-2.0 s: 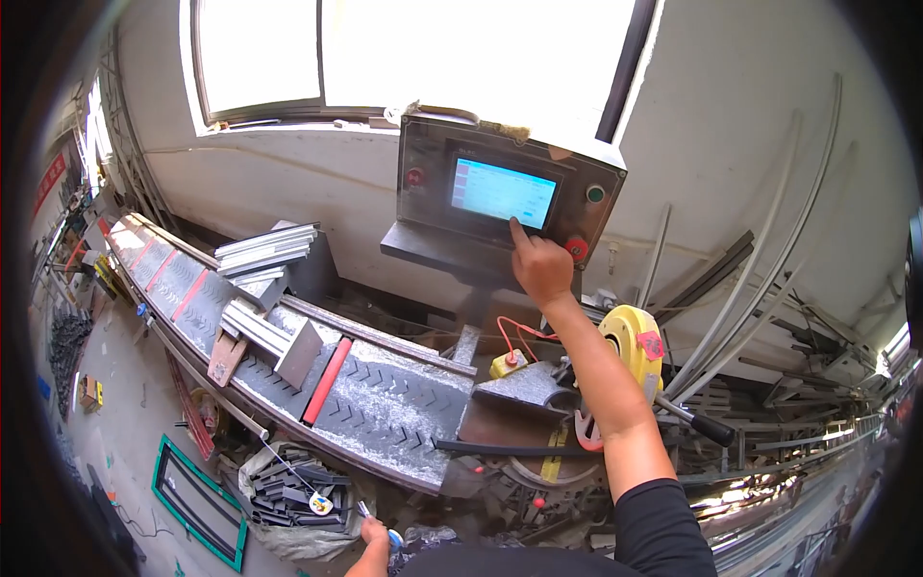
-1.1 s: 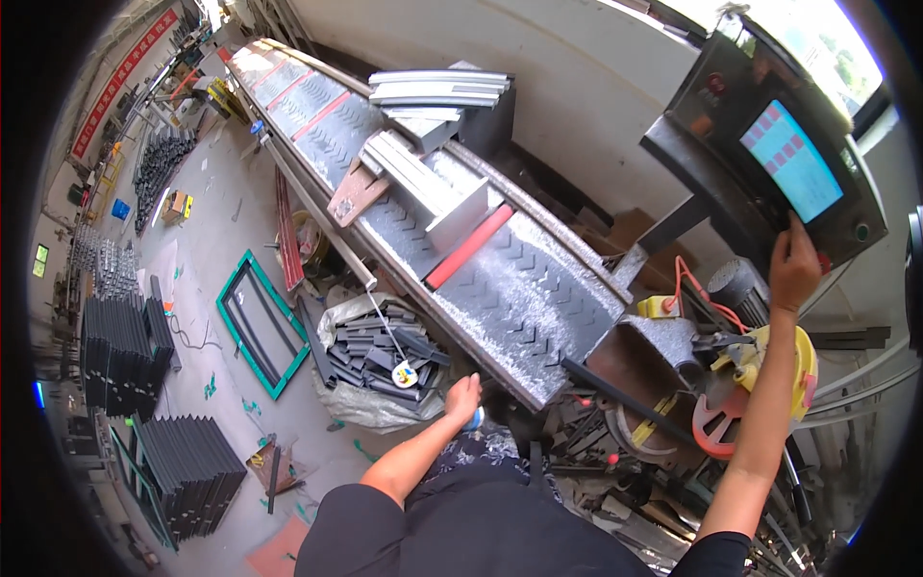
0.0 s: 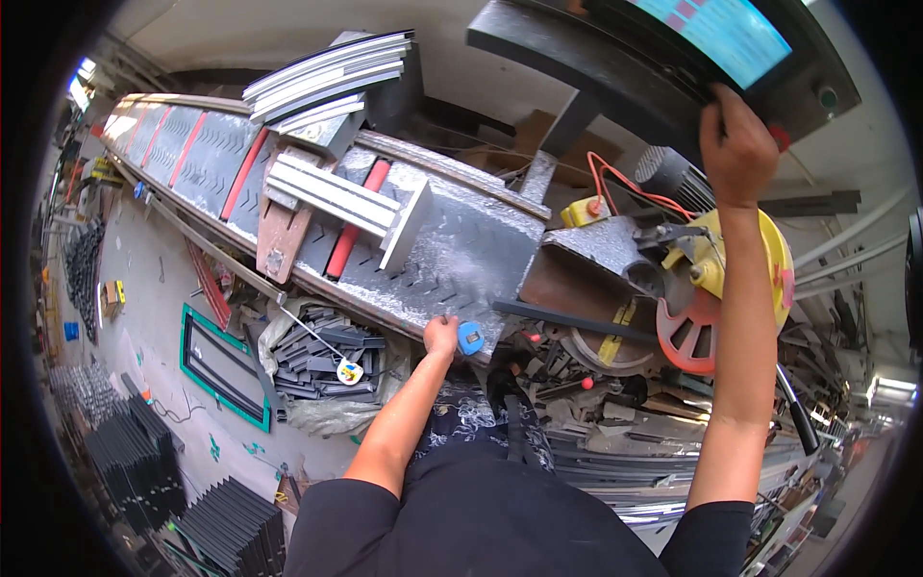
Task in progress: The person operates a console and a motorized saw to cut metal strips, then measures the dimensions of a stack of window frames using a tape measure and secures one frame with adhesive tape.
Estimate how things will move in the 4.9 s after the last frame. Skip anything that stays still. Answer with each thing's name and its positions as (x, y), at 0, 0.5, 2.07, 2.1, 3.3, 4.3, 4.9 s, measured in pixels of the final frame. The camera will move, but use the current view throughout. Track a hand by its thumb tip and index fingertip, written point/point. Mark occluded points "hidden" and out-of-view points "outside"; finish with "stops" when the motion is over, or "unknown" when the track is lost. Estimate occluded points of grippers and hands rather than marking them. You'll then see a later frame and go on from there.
dark gray metal strip: (580, 322) (582, 322) hidden hidden (561, 258) (559, 253) (554, 247)
yellow miter saw head with handle: (733, 281) (733, 281) (733, 281) (733, 281) (657, 296) (639, 288) (639, 281)
left hand: (454, 316)/(449, 327) (499, 318)/(489, 319) (526, 248)/(527, 235) (526, 246)/(526, 235) (522, 254)/(516, 237) (516, 249)/(510, 231) (511, 243)/(507, 224)
right hand: (714, 100)/(714, 85) (700, 96)/(704, 87) (678, 119)/(684, 127) (685, 135)/(691, 145) (625, 447)/(630, 456) (607, 436)/(609, 442) (599, 428)/(601, 435)

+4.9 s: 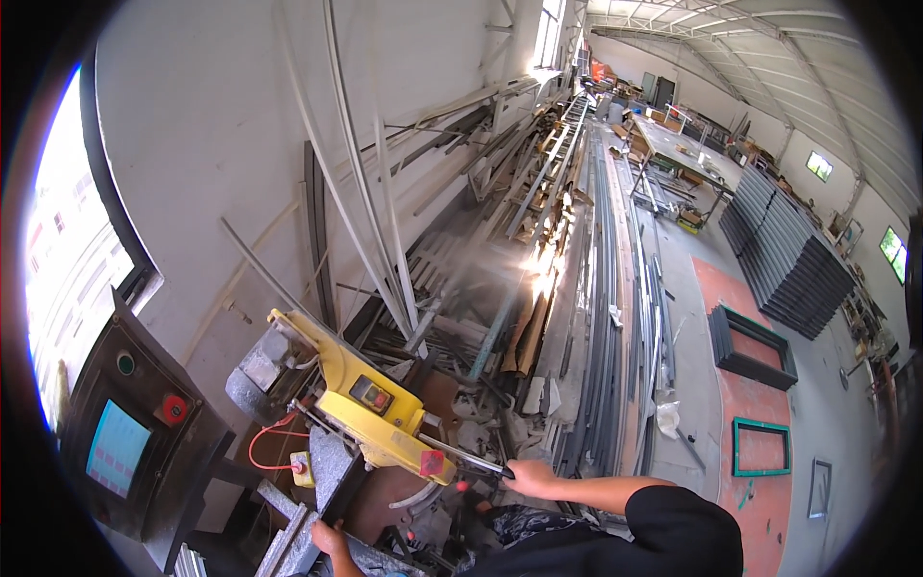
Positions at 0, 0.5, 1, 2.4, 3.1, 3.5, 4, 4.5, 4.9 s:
dark gray metal strip: (343, 492) (341, 490) (342, 491) outside outside outside hidden outside outside
yellow miter saw head with handle: (375, 418) (374, 416) (374, 416) (331, 373) hidden hidden hidden hidden hidden
left hand: (340, 524)/(323, 524) (339, 524)/(323, 526) (338, 524)/(321, 525) outside outside outside outside outside outside
right hand: (502, 481)/(513, 474) (502, 481)/(510, 475) (501, 481)/(509, 474) (398, 575)/(377, 569) outside/(370, 575) outside unknown

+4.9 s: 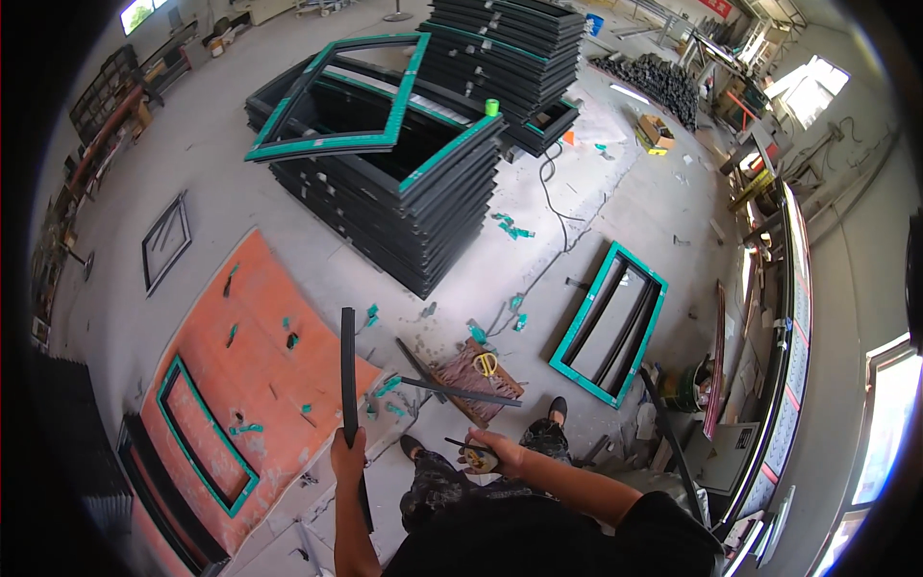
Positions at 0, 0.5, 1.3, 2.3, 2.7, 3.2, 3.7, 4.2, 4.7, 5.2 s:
dark gray metal strip: (350, 415) (604, 320) (548, 205) (502, 61) (461, 50) (411, 45) (385, 45) (380, 53) (380, 52) (381, 46)
blue tape measure with yellow-white label: (479, 457) (667, 381) (656, 292) (584, 107) (519, 67) (454, 42) hidden hidden hidden hidden
black window frame with green tape: (343, 97) (343, 97) (343, 97) (343, 97) (343, 97) (343, 97) (354, 103) (356, 103) (354, 109) (358, 115)
left hand: (362, 431)/(357, 441) (592, 350)/(574, 354) (539, 219)/(543, 225) (494, 72)/(502, 79) (453, 61)/(460, 67) (406, 51)/(408, 62) (379, 54)/(386, 61) stops
right hand: (472, 428)/(464, 444) (678, 356)/(665, 363) (661, 271)/(654, 280) (580, 96)/(576, 102) (508, 60)/(508, 68) (443, 38)/(443, 44) (430, 50)/(434, 54) (432, 44)/(436, 49) stops

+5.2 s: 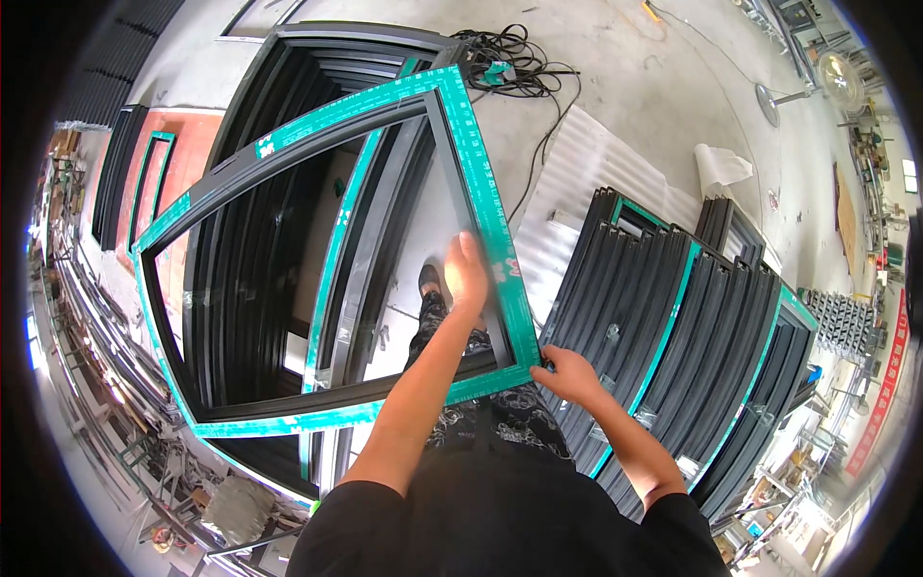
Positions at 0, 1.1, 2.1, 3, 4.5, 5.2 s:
blue tape measure with yellow-white label: hidden (576, 361) (537, 411) (596, 355) hidden hidden
black window frame with green tape: (329, 263) (320, 279) stops
left hand: (465, 233)/(469, 240) (462, 255)/(446, 252) (434, 425)/(424, 410) (284, 392)/(294, 394) (253, 401)/(254, 414) (251, 399)/(251, 417)
right hand: (533, 371)/(543, 360) (560, 333)/(556, 340) (511, 406)/(481, 387) (564, 344)/(571, 347) (536, 355)/(557, 356) (534, 354)/(555, 353)

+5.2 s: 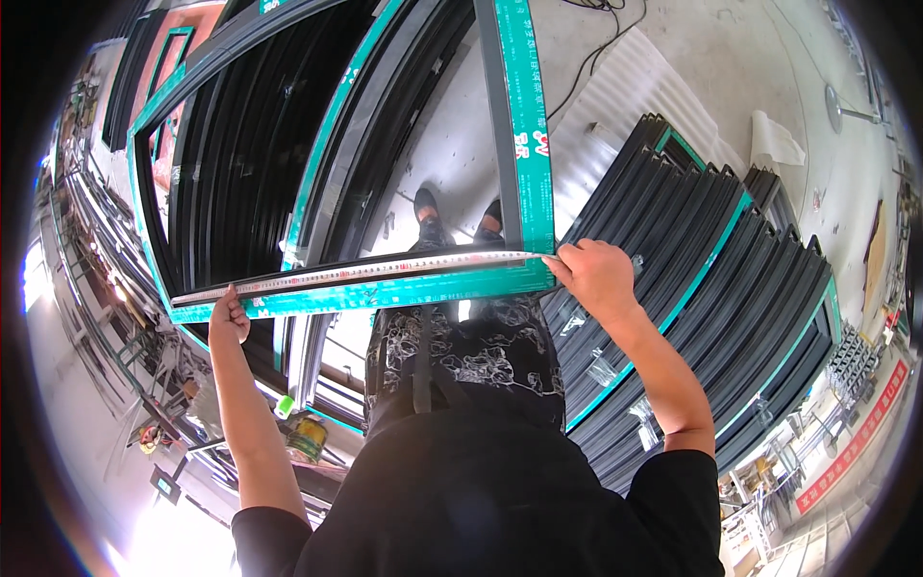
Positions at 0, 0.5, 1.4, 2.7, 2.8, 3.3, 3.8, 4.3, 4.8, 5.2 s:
left hand: (230, 281)/(226, 300) (233, 281)/(231, 298) (208, 80)/(213, 84) (193, 98)/(196, 102) (194, 98)/(196, 103) (191, 95)/(194, 100) (192, 96)/(195, 101) (190, 97)/(192, 101) (199, 94)/(196, 100) (202, 84)/(204, 86)
right hand: (548, 262)/(573, 267) (550, 260)/(575, 266) outside outside outside outside outside outside outside outside

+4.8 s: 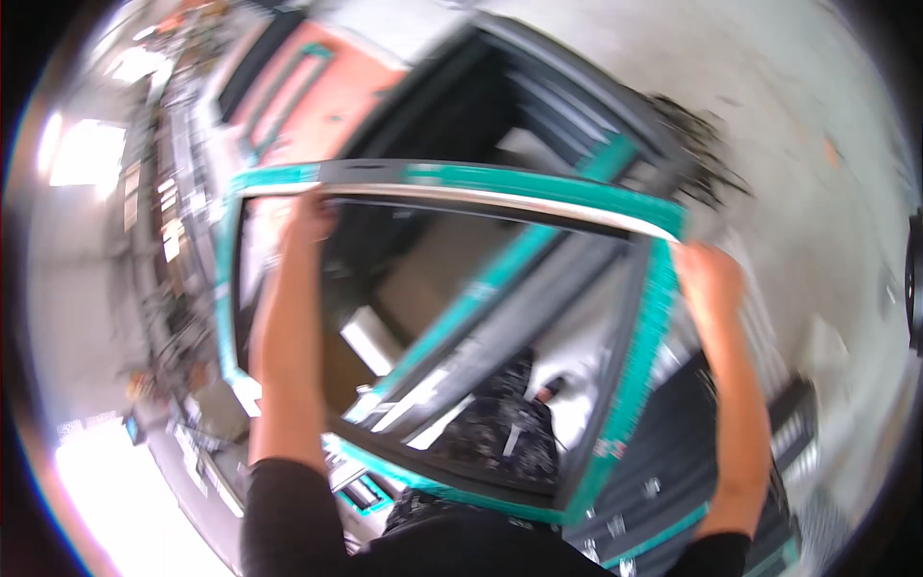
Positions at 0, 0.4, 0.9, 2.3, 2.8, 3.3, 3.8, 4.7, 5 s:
blue tape measure with yellow-white label: hidden (694, 292) (692, 298) hidden hidden hidden (669, 476) (612, 528) (605, 518)
right hand: (678, 254)/(690, 268) (685, 246)/(700, 262) (681, 253)/(698, 267) (669, 240)/(691, 259) (667, 240)/(690, 257) (666, 239)/(689, 255) (652, 451)/(666, 455) (600, 508)/(611, 510) (597, 501)/(613, 510)

